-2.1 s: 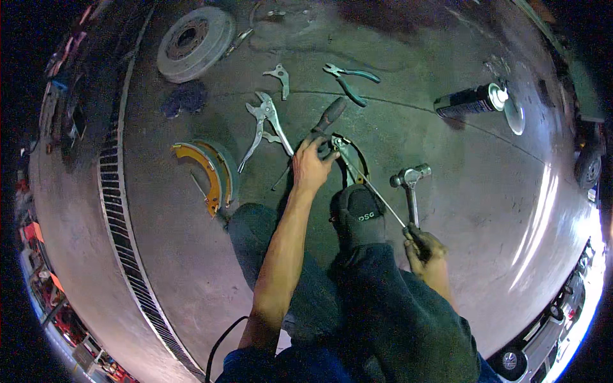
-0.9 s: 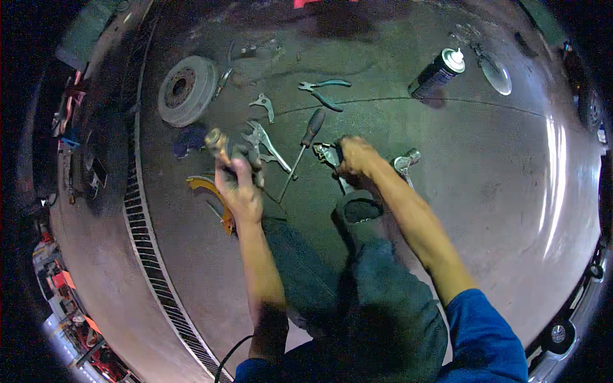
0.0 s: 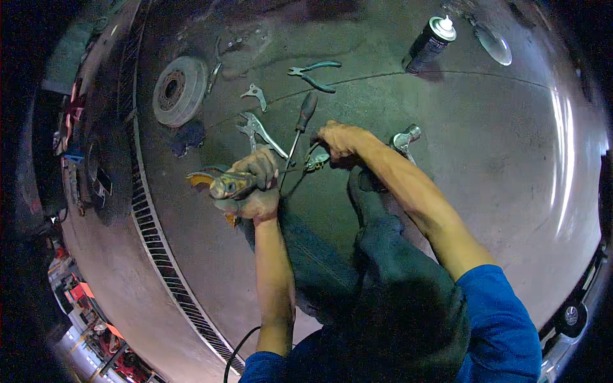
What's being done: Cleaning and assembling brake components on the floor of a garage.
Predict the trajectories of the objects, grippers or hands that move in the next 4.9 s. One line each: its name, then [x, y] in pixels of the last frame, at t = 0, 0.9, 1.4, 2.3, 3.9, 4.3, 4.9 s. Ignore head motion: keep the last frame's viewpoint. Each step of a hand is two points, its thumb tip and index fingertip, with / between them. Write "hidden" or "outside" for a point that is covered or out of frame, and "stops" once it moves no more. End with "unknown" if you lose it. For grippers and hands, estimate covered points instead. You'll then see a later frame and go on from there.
yellow-handled screwdriver: [239, 182] [275, 236] [316, 248] [354, 232] [394, 168] [393, 168] [386, 174]
ball-peen hammer: [409, 157] [409, 157] [409, 157] [409, 156] [514, 208] [513, 202] [462, 201]
worn brass-colored brake shoe: [321, 146] [320, 152] [321, 154] stops
silver parking brake lever: [321, 158] [319, 163] [319, 166] [315, 169] stops
left hand: [208, 213]/[257, 183] [303, 222]/[286, 224] [330, 240]/[320, 228] [367, 238]/[359, 210] [397, 178]/[391, 162] [393, 178]/[387, 162] [388, 182]/[385, 166]
right hand: [336, 153]/[321, 141] [331, 161]/[324, 148] [331, 164]/[326, 153] [407, 157]/[422, 142] [514, 185]/[517, 171] [501, 188]/[503, 184] [471, 189]/[467, 197]

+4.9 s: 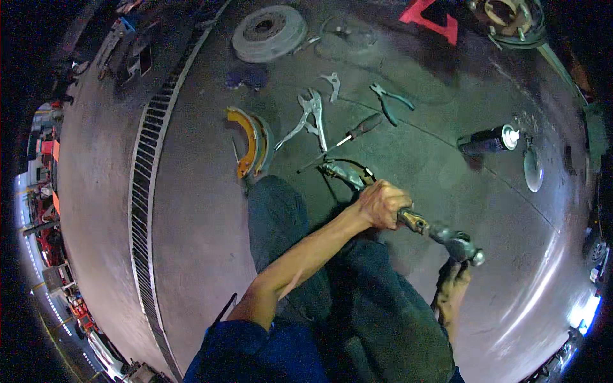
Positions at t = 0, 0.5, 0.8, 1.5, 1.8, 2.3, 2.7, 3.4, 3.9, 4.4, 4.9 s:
yellow-handled screwdriver: [403, 214] [400, 225] [397, 223] [388, 233] [372, 222] [380, 249] [378, 231] [361, 173] [350, 146] stops
ball-peen hammer: [453, 266] [457, 281] [438, 272] [433, 277] [428, 262] [433, 206] [433, 206] [433, 219] [433, 226] [413, 206] [425, 209]
worn brass-colored brake shoe: [358, 168] [358, 168] [358, 168] [358, 168] [358, 168] [358, 168] [385, 152] [429, 135] [427, 144] stops
silver parking brake lever: [349, 176] [349, 176] [349, 176] [349, 176] [349, 176] [349, 176] [376, 156] [421, 139] [420, 146] stops
small U-shaped metal clip: hidden hidden hidden hidden hidden hidden [338, 170] [371, 173] [396, 176] stops
left hand: [398, 222]/[405, 208] [392, 228]/[396, 216] [391, 229]/[395, 216] [384, 234]/[389, 225] [392, 256]/[403, 246] [370, 255]/[375, 243] [380, 244]/[382, 225] [334, 171]/[336, 165] [394, 175]/[390, 167] [370, 170]/[368, 163] [373, 175]/[371, 166]
right hand: [459, 264]/[450, 269] [447, 278]/[447, 278] [434, 271]/[431, 276] [437, 271]/[427, 274] [429, 259]/[429, 262] [380, 195]/[396, 173] [382, 180]/[394, 152] [423, 163]/[444, 152] [424, 231]/[433, 225] [403, 212]/[409, 210] [415, 212]/[418, 213]

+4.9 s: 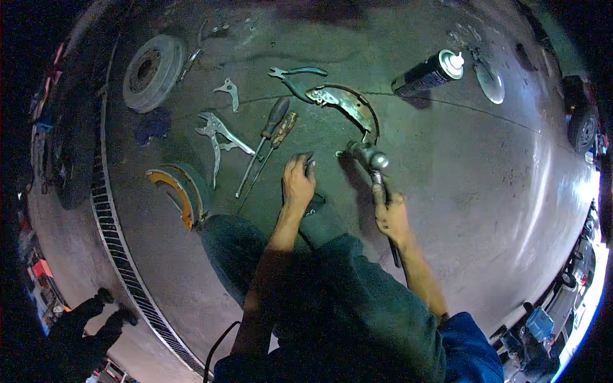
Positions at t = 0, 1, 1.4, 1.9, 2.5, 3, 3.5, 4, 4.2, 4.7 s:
ball-peen hammer: [378, 186] [390, 209] [424, 200] [437, 200] [431, 173] stops
worn brass-colored brake shoe: [358, 102] [358, 102] [358, 102] [358, 102] [357, 105] [368, 92] [380, 85] stops
silver parking brake lever: [351, 109] [351, 109] [351, 109] [351, 109] [350, 111] [348, 107] [332, 113] [375, 146] [402, 149] [445, 105]
black aerosol spray can: [427, 75] [427, 75] [427, 75] [427, 75] [427, 75] [427, 75] [429, 67] [419, 202] [439, 193] [452, 184]
small U-shaped metal clip: [339, 154] [339, 154] [345, 151] hidden hidden hidden hidden [341, 125] stops
left hand: [313, 163]/[307, 155] [328, 160]/[324, 148] [347, 156]/[341, 150] [326, 138]/[318, 130] [341, 114]/[339, 117] [347, 117]/[338, 111] [335, 117]/[327, 108] [384, 143]/[372, 134] [408, 137]/[396, 127] [446, 97]/[437, 90]
right hand: [372, 187]/[377, 183] [386, 203]/[389, 195] [419, 200]/[426, 191] [403, 168]/[414, 156] [372, 117]/[379, 114] [383, 107]/[386, 111] [416, 59]/[460, 57] [402, 192]/[418, 155] [430, 175]/[455, 147] [443, 160]/[464, 139]

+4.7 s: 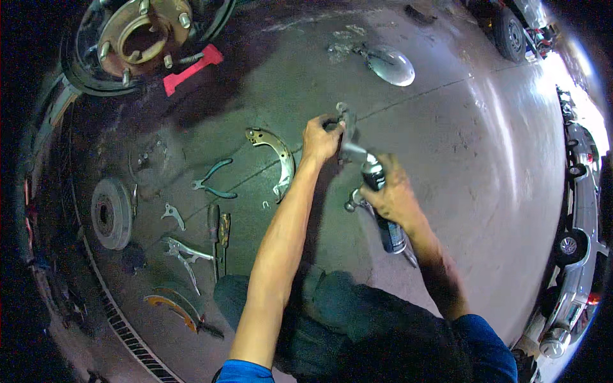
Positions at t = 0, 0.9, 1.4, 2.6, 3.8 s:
silver parking brake lever: [347, 130] [327, 141] [325, 140] [277, 185] [295, 232]
black aerosol spray can: [383, 205] [375, 197] [375, 206] [373, 141] [373, 141]
dark blue rag: [133, 257] [133, 257] [133, 257] [133, 257] [271, 213]
left hand: [343, 124]/[334, 120] [322, 141]/[324, 129] [325, 143]/[329, 133] [274, 182]/[276, 170] [271, 213]/[274, 206]
right hand: [362, 190]/[375, 155] [355, 187]/[363, 143] [355, 190]/[362, 154] [297, 206]/[303, 186] [294, 250]/[300, 244]

